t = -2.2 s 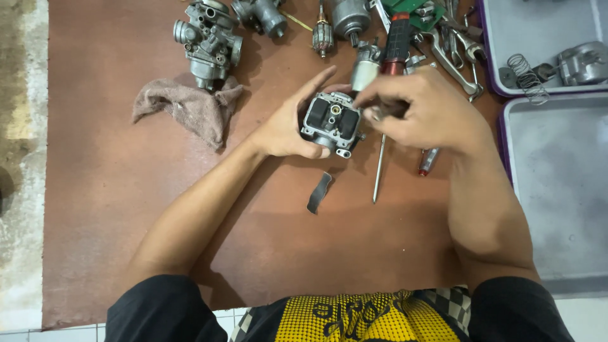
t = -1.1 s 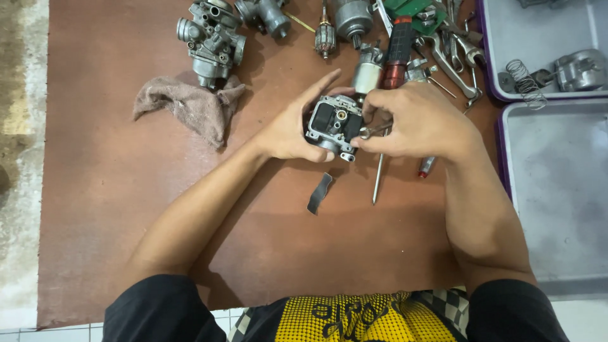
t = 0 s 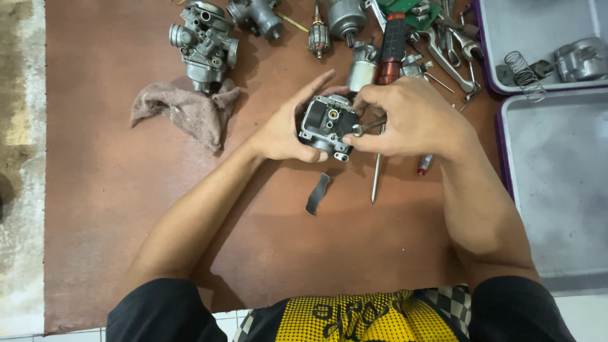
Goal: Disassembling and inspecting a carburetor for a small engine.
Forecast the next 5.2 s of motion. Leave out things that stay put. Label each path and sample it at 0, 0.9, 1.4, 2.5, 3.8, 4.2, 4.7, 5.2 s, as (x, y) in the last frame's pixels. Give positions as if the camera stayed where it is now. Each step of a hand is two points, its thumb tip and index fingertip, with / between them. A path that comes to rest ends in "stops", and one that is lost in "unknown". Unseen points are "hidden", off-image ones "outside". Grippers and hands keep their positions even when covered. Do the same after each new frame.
open metal carburetor with black floats: (329, 125) (328, 126) (331, 129) (328, 127) (328, 127) (329, 127) (338, 117) (349, 117)
small metal wrench: (370, 126) (371, 125) (373, 124) (369, 128) (374, 117) (373, 118) (376, 108) (387, 101)
right hand: (354, 144)/(362, 116) (363, 121)/(340, 110) (373, 119)/(344, 111) (353, 146)/(363, 115) (351, 134)/(364, 108) (348, 136)/(360, 104) (363, 120)/(364, 92) (385, 112)/(374, 87)

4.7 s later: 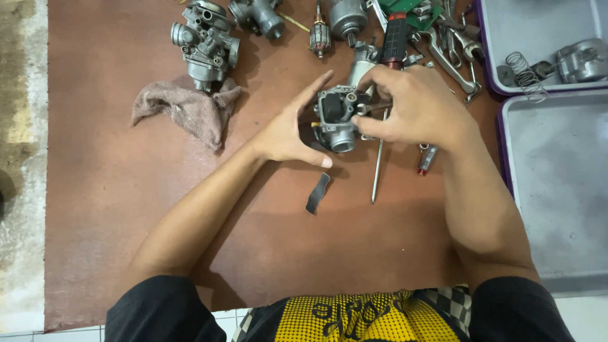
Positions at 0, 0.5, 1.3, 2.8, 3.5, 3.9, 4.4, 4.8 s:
open metal carburetor with black floats: (338, 117) (349, 116) (355, 114) (352, 120) (357, 121) (359, 107) (345, 77) (338, 83)
small metal wrench: (376, 107) (387, 101) (387, 95) (386, 112) (401, 111) (410, 111) (404, 101) hidden
left hand: (325, 168)/(330, 74) (327, 160)/(328, 72) (322, 138)/(327, 75) (318, 139)/(329, 78) (322, 158)/(340, 81) (327, 148)/(337, 82) (306, 131)/(314, 53) (299, 104)/(304, 58)
right hand: (363, 120)/(365, 91) (386, 111)/(374, 87) (389, 103)/(370, 80) (377, 126)/(358, 93) (370, 142)/(357, 94) (394, 130)/(377, 66) (371, 113)/(395, 43) (349, 112)/(386, 57)

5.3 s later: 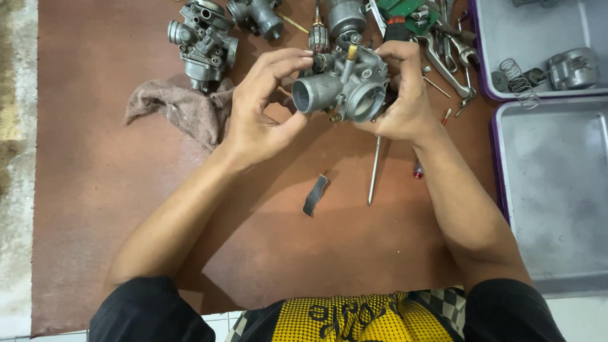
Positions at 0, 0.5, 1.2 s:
left hand: (310, 106)/(310, 61) (337, 132)/(334, 92) (338, 129)/(330, 88)
right hand: (349, 110)/(379, 53) (340, 122)/(363, 58) (338, 128)/(359, 62)

